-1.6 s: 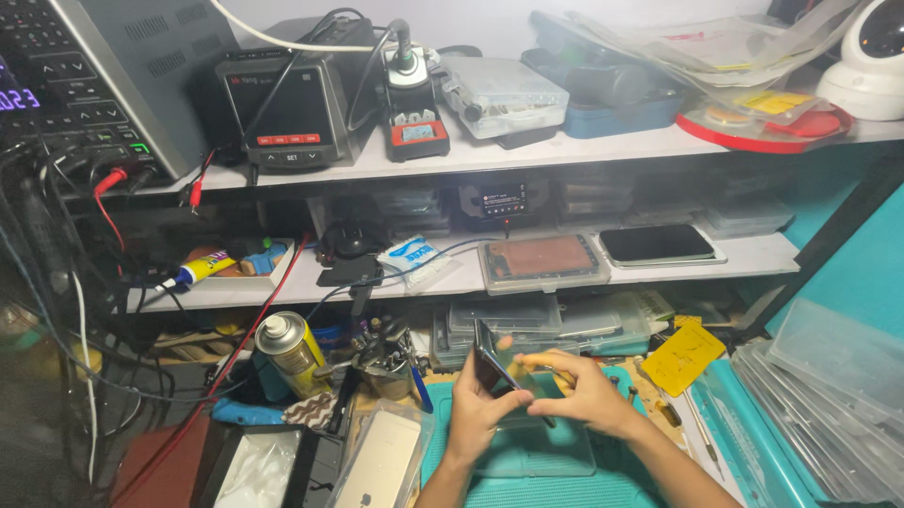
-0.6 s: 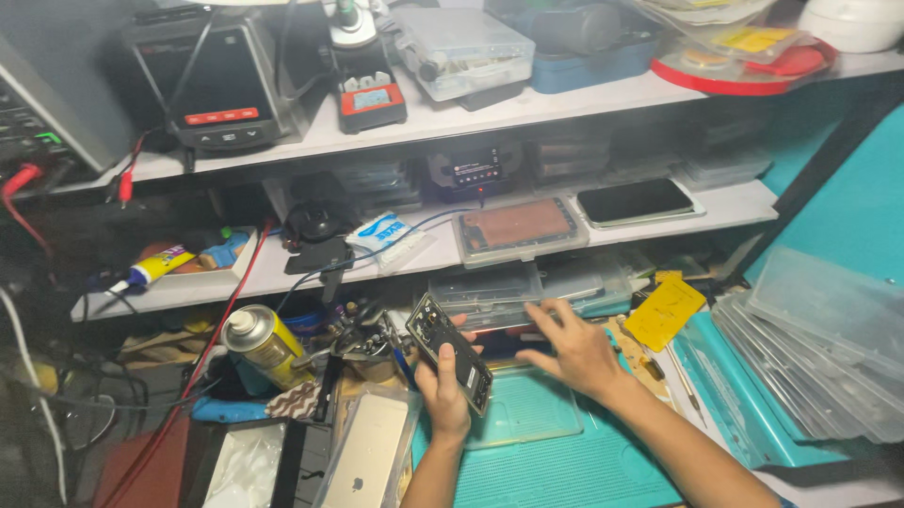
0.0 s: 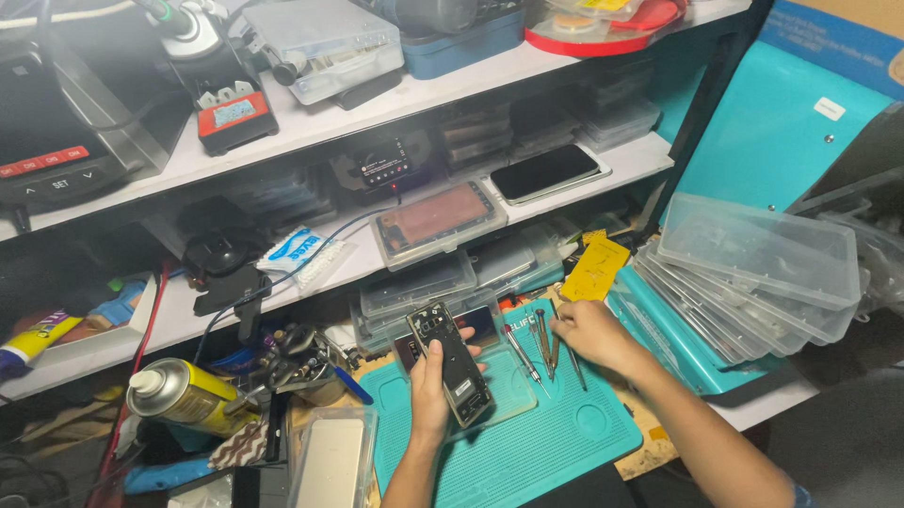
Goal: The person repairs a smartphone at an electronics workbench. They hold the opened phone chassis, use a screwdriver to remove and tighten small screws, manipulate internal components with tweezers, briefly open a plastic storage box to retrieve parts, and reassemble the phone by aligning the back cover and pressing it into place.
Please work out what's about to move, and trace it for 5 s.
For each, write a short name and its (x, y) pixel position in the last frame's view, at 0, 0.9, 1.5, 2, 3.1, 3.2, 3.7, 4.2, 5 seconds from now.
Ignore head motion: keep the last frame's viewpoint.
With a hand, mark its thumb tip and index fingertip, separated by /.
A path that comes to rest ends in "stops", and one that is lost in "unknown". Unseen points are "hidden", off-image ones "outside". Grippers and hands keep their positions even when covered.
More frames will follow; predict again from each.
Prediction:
opened black smartphone chassis: (451, 363) (430, 361) (399, 343) (385, 374) (423, 339) (415, 337) (381, 340) (378, 341) (449, 334)
gold precision screwdriver: (544, 339) (544, 339) (479, 306) (482, 317) (484, 331) (488, 327) (465, 356) (467, 353) (488, 359)
left hand: (430, 341)/(465, 331) (422, 346)/(445, 324) (413, 349)/(399, 312) (356, 355)/(401, 330) (423, 339)/(440, 317) (408, 333)/(447, 315) (372, 339)/(390, 306) (370, 340)/(380, 305) (442, 358)/(430, 323)
right hand: (549, 322)/(565, 330) (546, 334)/(563, 335) (492, 308)/(489, 303) (485, 312)/(472, 319) (470, 347)/(458, 342) (476, 333)/(460, 332) (466, 361)/(453, 345) (464, 357)/(453, 344) (469, 345)/(473, 352)

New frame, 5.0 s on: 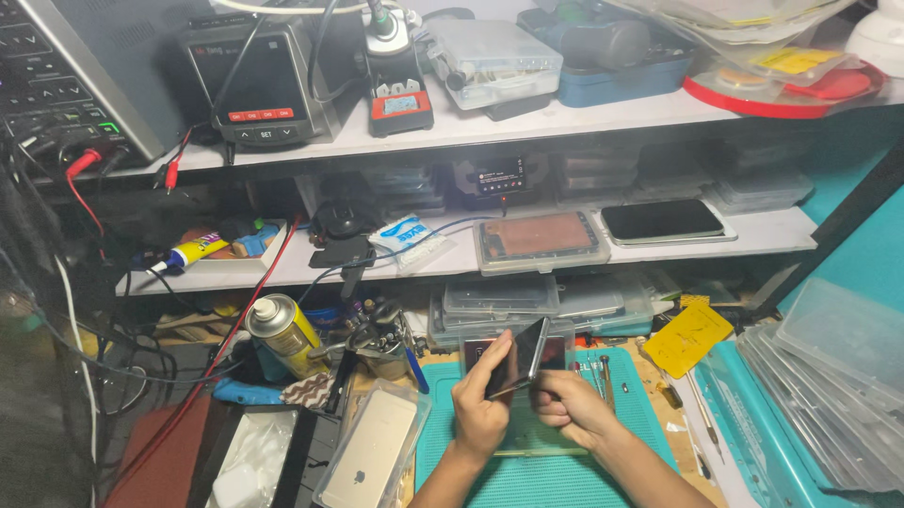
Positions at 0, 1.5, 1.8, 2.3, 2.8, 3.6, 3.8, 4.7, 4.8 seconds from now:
opened black smartphone chassis: (520, 358) (491, 338) (497, 339) (498, 339) (500, 340) (498, 341) (498, 340) (447, 322) (443, 321)
gold precision screwdriver: (549, 395) (532, 377) (535, 379) (528, 375) (528, 375) (532, 379) (536, 380) (552, 365) (554, 362)
left hand: (506, 379)/(504, 341) (497, 357)/(501, 337) (502, 357)/(504, 337) (503, 356)/(503, 334) (505, 356)/(505, 334) (502, 359)/(504, 336) (502, 358)/(504, 335) (458, 335)/(474, 322) (453, 333)/(472, 321)
right hand: (533, 375)/(536, 384) (524, 377)/(516, 366) (525, 376)/(516, 366) (529, 374)/(519, 375) (533, 372)/(523, 379) (532, 381)/(524, 370) (530, 380)/(524, 372) (554, 380)/(532, 354) (551, 371)/(533, 351)

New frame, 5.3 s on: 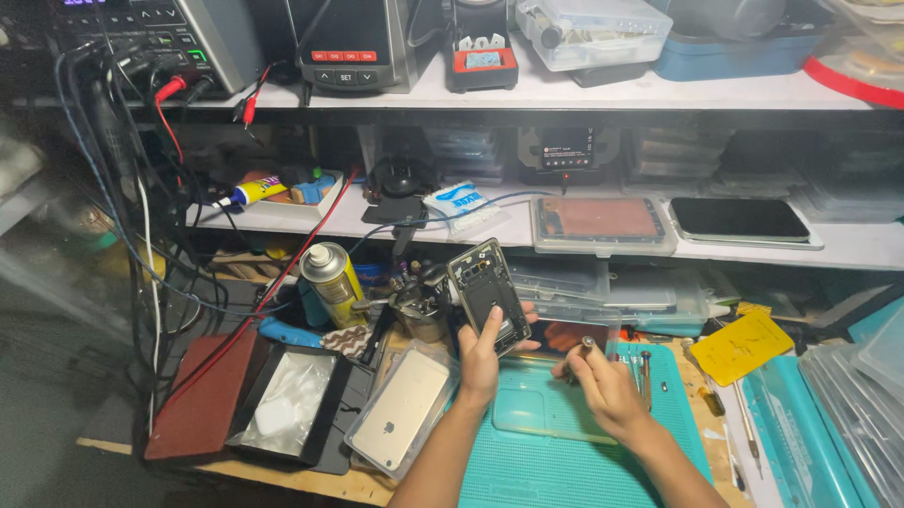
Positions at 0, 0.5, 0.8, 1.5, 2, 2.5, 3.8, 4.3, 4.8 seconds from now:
opened black smartphone chassis: (489, 296) (491, 297) (490, 299) (497, 300) (503, 302) (562, 329) (541, 319) stops
gold precision screwdriver: (579, 354) (581, 354) (571, 353) (563, 370) (562, 368) (572, 375) (571, 371) (559, 369) (556, 367)
left hand: (495, 306)/(517, 296) (495, 306)/(519, 298) (492, 304)/(521, 300) (498, 309)/(526, 297) (504, 314)/(531, 299) (532, 358)/(553, 310) (542, 338)/(541, 302) stops
right hand: (574, 357)/(565, 362) (576, 355)/(571, 365) (572, 362)/(568, 358) (564, 377)/(557, 359) (562, 375)/(554, 356) (570, 363)/(563, 373) (561, 371)/(553, 359) stops

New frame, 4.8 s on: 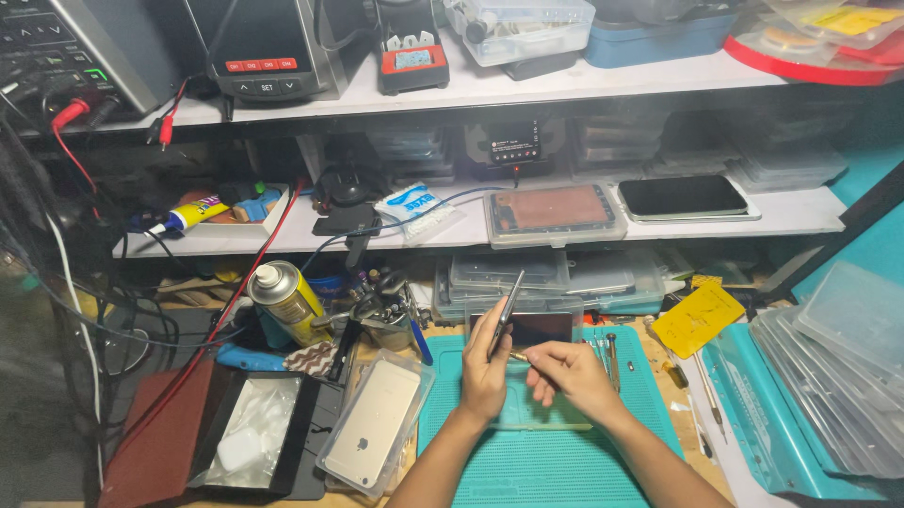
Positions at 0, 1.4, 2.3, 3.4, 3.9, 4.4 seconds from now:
opened black smartphone chassis: (506, 315) (504, 313) (448, 296) (462, 300) (472, 301) (509, 319)
gold precision screwdriver: (525, 358) (524, 358) (560, 344) (526, 375) (527, 377) (531, 368)
left hand: (507, 334)/(504, 297) (506, 335)/(502, 297) (441, 306)/(478, 291) (457, 310)/(493, 295) (474, 317)/(495, 296) (494, 340)/(496, 302)
right hand: (533, 358)/(521, 357) (526, 353)/(518, 366) (558, 355)/(545, 339) (524, 381)/(515, 364) (519, 382)/(510, 364) (520, 366)/(517, 377)

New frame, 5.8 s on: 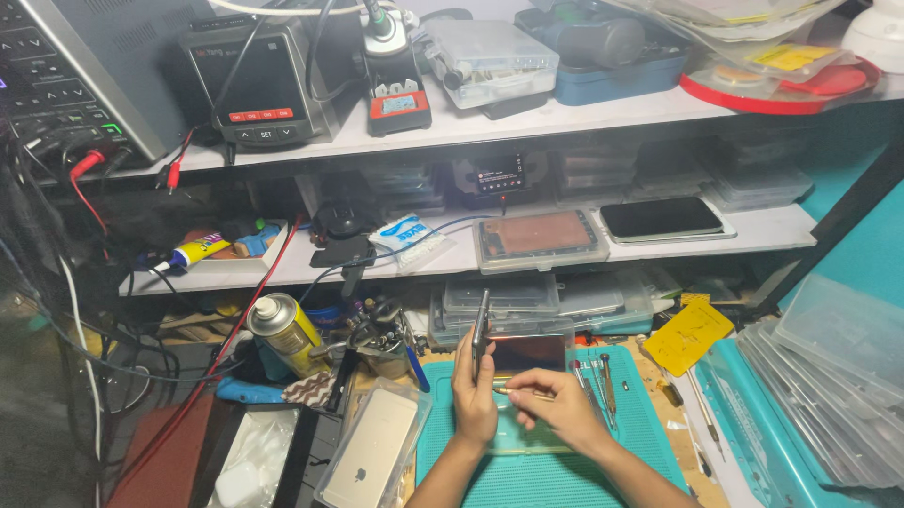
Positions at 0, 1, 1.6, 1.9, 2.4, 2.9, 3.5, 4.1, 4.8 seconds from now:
opened black smartphone chassis: (480, 336) (484, 337) (487, 339) (465, 328) (452, 325) (457, 327) (480, 331) (498, 344) (516, 347)
gold precision screwdriver: (525, 392) (528, 393) (526, 391) (538, 391) (554, 375) (551, 374) (551, 374) (537, 365) (552, 365)
left hand: (486, 354)/(480, 322) (489, 358)/(481, 323) (493, 358)/(485, 323) (467, 344)/(490, 322) (443, 332)/(483, 319) (451, 335)/(487, 321) (482, 348)/(505, 330) (497, 369)/(503, 331) (496, 376)/(505, 329)
right hand: (513, 391)/(505, 390) (516, 393)/(507, 390) (521, 392)/(513, 391) (529, 396)/(529, 387) (543, 376)/(543, 364) (543, 373)/(544, 362) (540, 373)/(538, 366) (542, 365)/(532, 363) (545, 365)/(535, 355)

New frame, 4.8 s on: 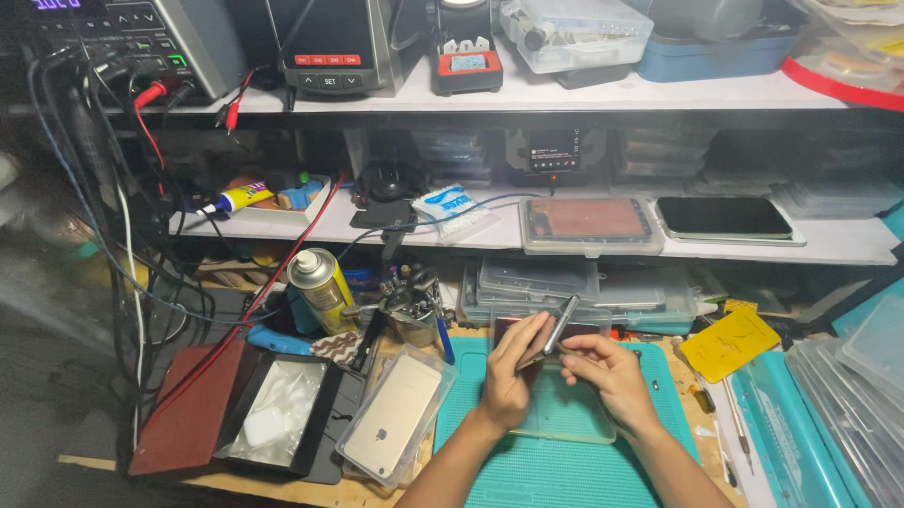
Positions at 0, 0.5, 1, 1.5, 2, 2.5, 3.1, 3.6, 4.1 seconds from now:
opened black smartphone chassis: (551, 333) (541, 330) (537, 328) (533, 325) (488, 308) (519, 320) (540, 326) (518, 315) (522, 320)
gold precision screwdriver: (581, 356) (569, 354) (569, 356) (571, 354) (571, 355) (578, 366) (574, 367) (563, 366) (562, 373)
left hand: (527, 359)/(542, 313) (537, 352)/(539, 310) (536, 350)/(537, 308) (533, 346)/(539, 313) (487, 321)/(516, 303) (520, 333)/(549, 323) (544, 353)/(560, 335) (523, 335)/(538, 323) (527, 339)/(547, 325)
right hand: (574, 355)/(564, 344) (574, 349)/(563, 353) (574, 351)/(563, 353) (573, 356)/(563, 350) (567, 362)/(564, 346) (564, 365)/(566, 352) (564, 373)/(567, 361) (561, 378)/(566, 372) (557, 380)/(555, 365)

